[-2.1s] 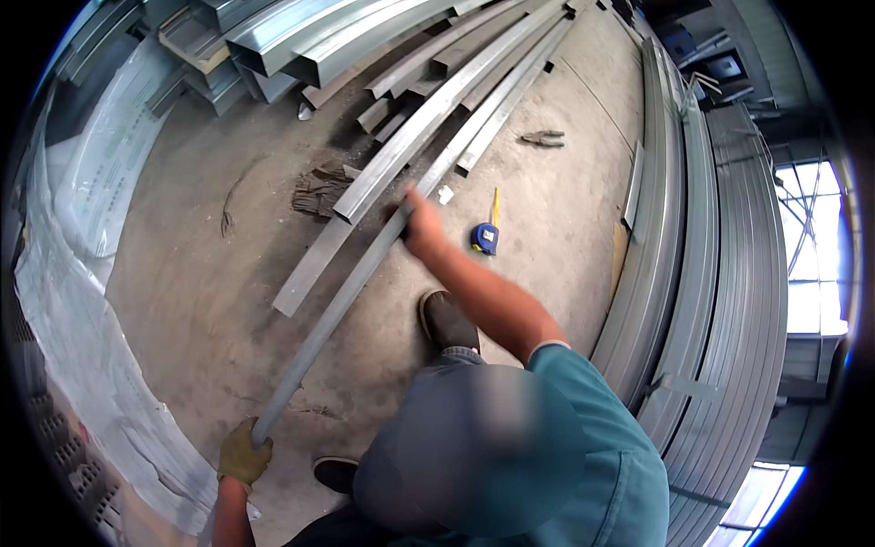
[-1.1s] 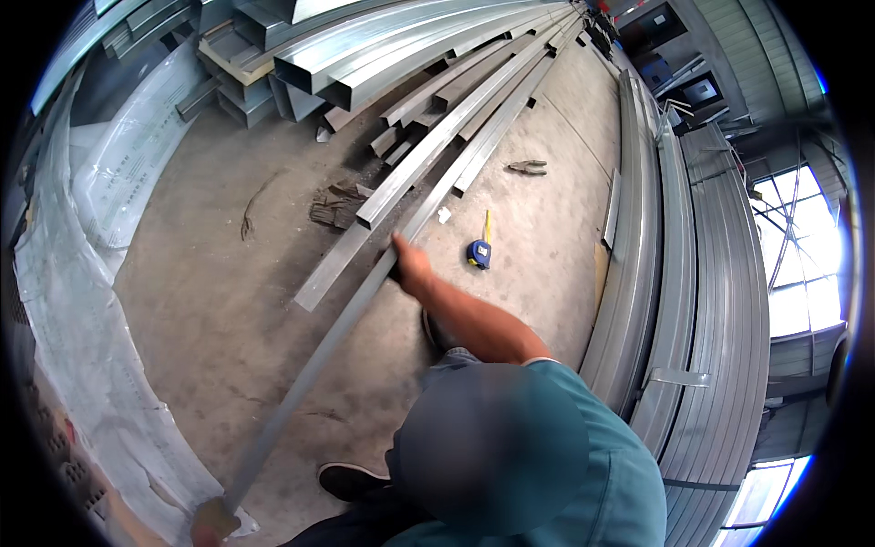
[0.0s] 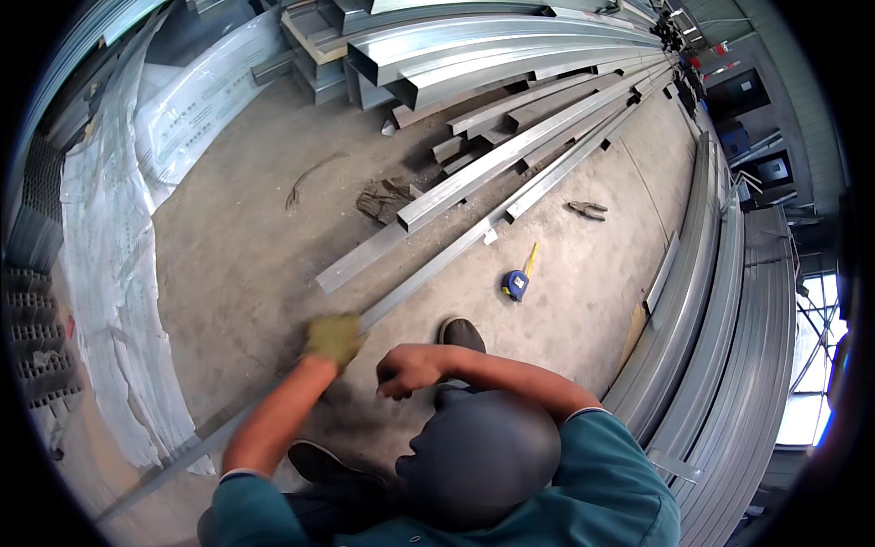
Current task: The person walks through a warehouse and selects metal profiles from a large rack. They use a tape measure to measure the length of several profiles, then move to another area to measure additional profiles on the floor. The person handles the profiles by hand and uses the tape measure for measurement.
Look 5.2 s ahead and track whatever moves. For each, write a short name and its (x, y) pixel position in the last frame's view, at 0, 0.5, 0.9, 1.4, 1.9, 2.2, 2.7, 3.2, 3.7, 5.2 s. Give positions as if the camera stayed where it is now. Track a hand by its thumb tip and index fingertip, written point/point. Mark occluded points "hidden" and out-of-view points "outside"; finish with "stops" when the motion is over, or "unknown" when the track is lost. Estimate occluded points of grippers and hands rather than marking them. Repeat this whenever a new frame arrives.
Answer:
long thin gray metal tube: (386, 304) (337, 350) (393, 312) (361, 365) (370, 354) (379, 331) (476, 412) (476, 412) hidden hidden
blue and yellow tape measure: (515, 284) (515, 284) (515, 284) (515, 284) (519, 280) (504, 275) (658, 355) (758, 344) (816, 330) (768, 174)
left hand: (367, 338)/(350, 328) (216, 440)/(202, 428) (386, 332)/(366, 313) (348, 384)/(338, 374) (337, 380)/(333, 379) (339, 373)/(329, 368) outside/(322, 508) unknown
right hand: (380, 394)/(393, 393) (451, 336)/(456, 339) (450, 334)/(458, 342) (463, 245)/(469, 207) (496, 301)/(503, 267) (492, 288)/(499, 266) (644, 361)/(618, 356) (776, 444)/(758, 433) (815, 345)/(790, 347) (766, 175)/(763, 174)

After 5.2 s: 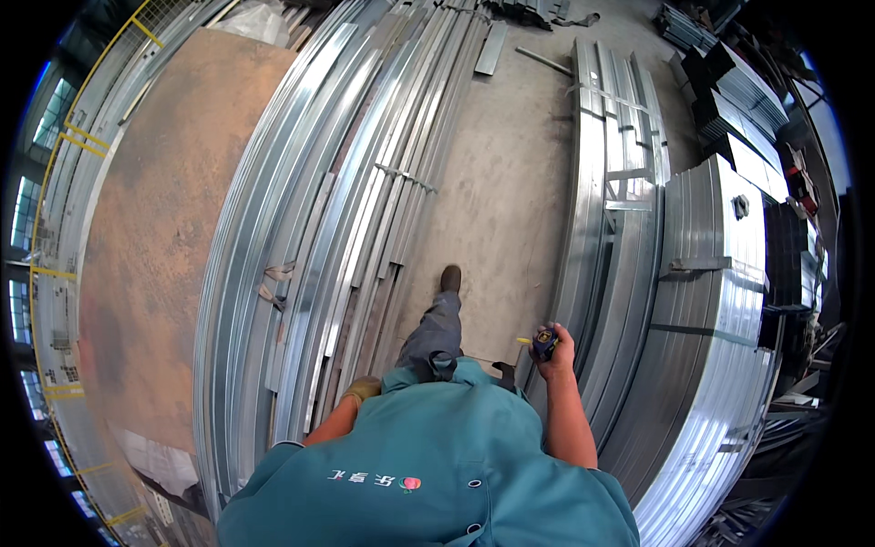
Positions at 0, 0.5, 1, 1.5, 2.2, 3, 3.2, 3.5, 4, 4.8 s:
blue and yellow tape measure: (544, 343) (587, 226) (579, 151) (564, 63) (582, 52) outside outside outside outside outside
left hand: (384, 394)/(383, 387) (413, 261)/(416, 270) (447, 195)/(451, 204) (491, 145)/(487, 156) (455, 21)/(457, 25) outside outside outside outside outside
right hand: (557, 326)/(550, 326) (592, 210)/(587, 215) (575, 143)/(576, 150) (557, 58)/(559, 64) (583, 52)/(582, 55) outside outside outside outside outside

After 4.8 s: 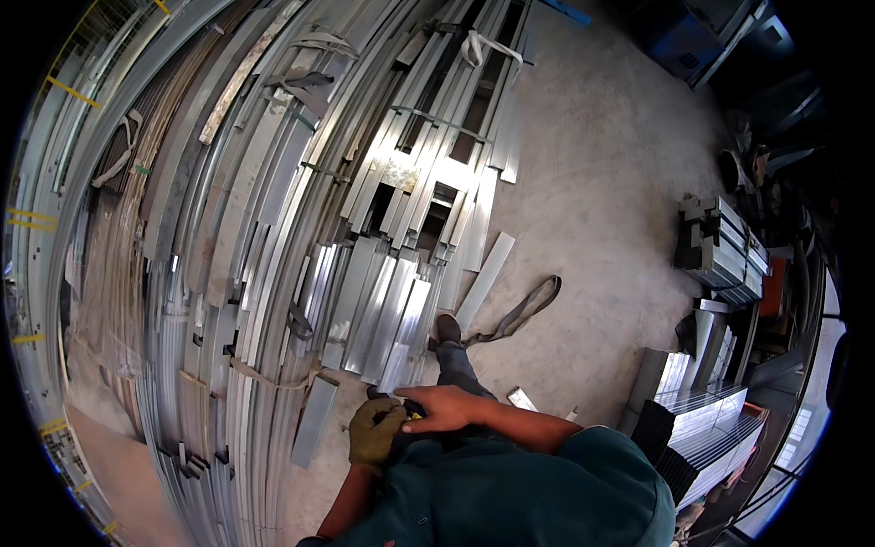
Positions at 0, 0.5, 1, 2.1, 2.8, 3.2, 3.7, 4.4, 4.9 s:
blue and yellow tape measure: (410, 412) (452, 314) (442, 258) (417, 259) (552, 398) (522, 367) (532, 372) (493, 432) (496, 459)
left hand: (397, 412)/(395, 407) (396, 338)/(396, 334) (427, 420)/(427, 425) (424, 400)/(423, 402) (407, 248)/(392, 244) (398, 305)/(392, 304) (406, 399)/(402, 401) (362, 414)/(356, 409) (379, 404)/(373, 397)
right hand: (409, 428)/(399, 387) (447, 316)/(451, 319) (436, 258)/(441, 259) (408, 254)/(411, 263) (545, 392)/(545, 396) (516, 359)/(513, 365) (524, 362)/(522, 365) (485, 433)/(488, 428) (495, 459)/(493, 457)

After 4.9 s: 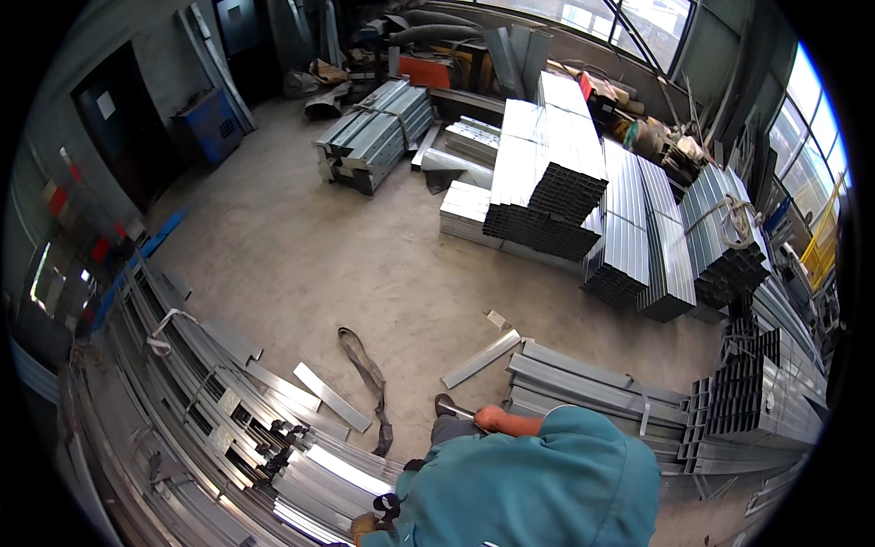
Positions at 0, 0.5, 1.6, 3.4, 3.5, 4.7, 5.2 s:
blue and yellow tape measure: (480, 420) (517, 374) (492, 392) outside outside outside hidden
left hand: (382, 517)/(379, 519) (373, 403)/(374, 402) (422, 284)/(417, 287) (550, 473)/(545, 468) (559, 476)/(554, 472) unknown
right hand: (477, 422)/(479, 422) (510, 370)/(512, 374) (501, 382)/(494, 385) outside outside unknown

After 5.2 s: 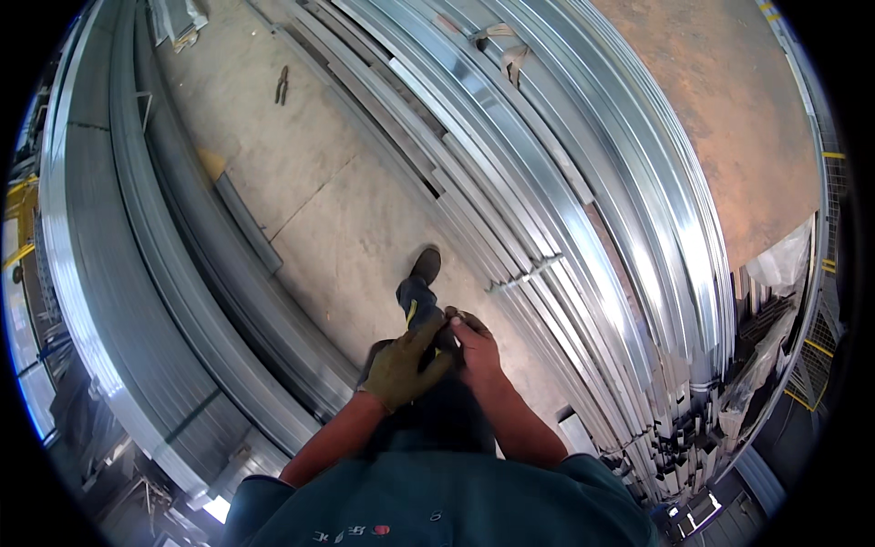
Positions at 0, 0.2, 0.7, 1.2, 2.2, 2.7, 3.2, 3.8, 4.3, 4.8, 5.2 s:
blue and yellow tape measure: (446, 336) (419, 280) (416, 192) (416, 193) (417, 212) (416, 217) (417, 213) (418, 212) (422, 203) (420, 192) (429, 176)
left hand: (447, 357)/(441, 318) (429, 285)/(434, 266) (426, 191)/(426, 188) (425, 193)/(426, 186) (425, 215)/(430, 204) (425, 212)/(431, 209) (426, 211)/(431, 212) (428, 213)/(432, 211) (429, 205)/(435, 204) (430, 193)/(437, 190) (435, 176)/(443, 173)
right hand: (455, 316)/(446, 310) (460, 244)/(451, 244) (451, 188)/(457, 176) (448, 188)/(451, 177) (455, 222)/(456, 208) (458, 221)/(458, 210) (460, 222)/(458, 211) (457, 223)/(457, 211) (466, 199)/(475, 186) (462, 177)/(473, 162) (461, 179)/(469, 163)

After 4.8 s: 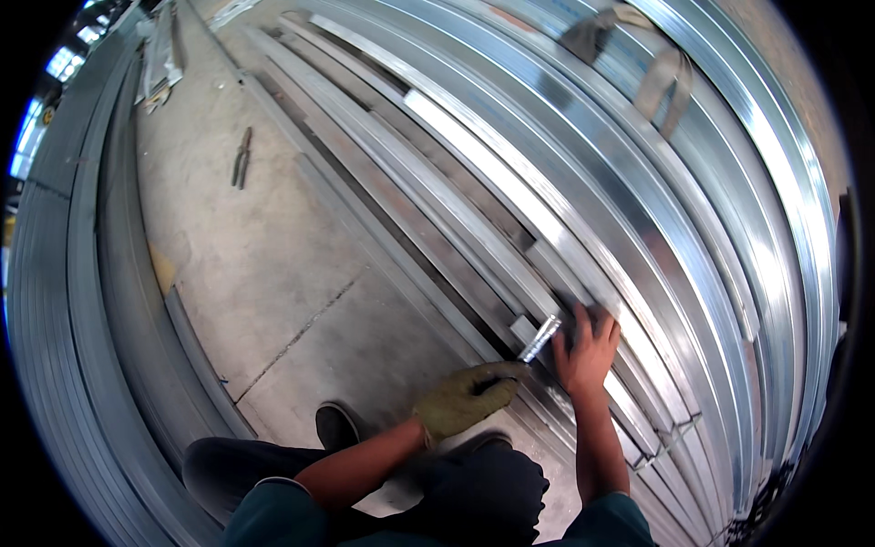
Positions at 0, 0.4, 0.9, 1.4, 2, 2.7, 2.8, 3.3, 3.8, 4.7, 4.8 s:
blue and yellow tape measure: (489, 384) (509, 353) (158, 502) hidden hidden hidden hidden outside outside outside outside
left hand: (513, 389)/(523, 374) (526, 356)/(539, 342) (131, 453)/(202, 457) unknown
right hand: (561, 333)/(583, 303) (554, 332)/(570, 303) (444, 405)/(475, 388) unknown

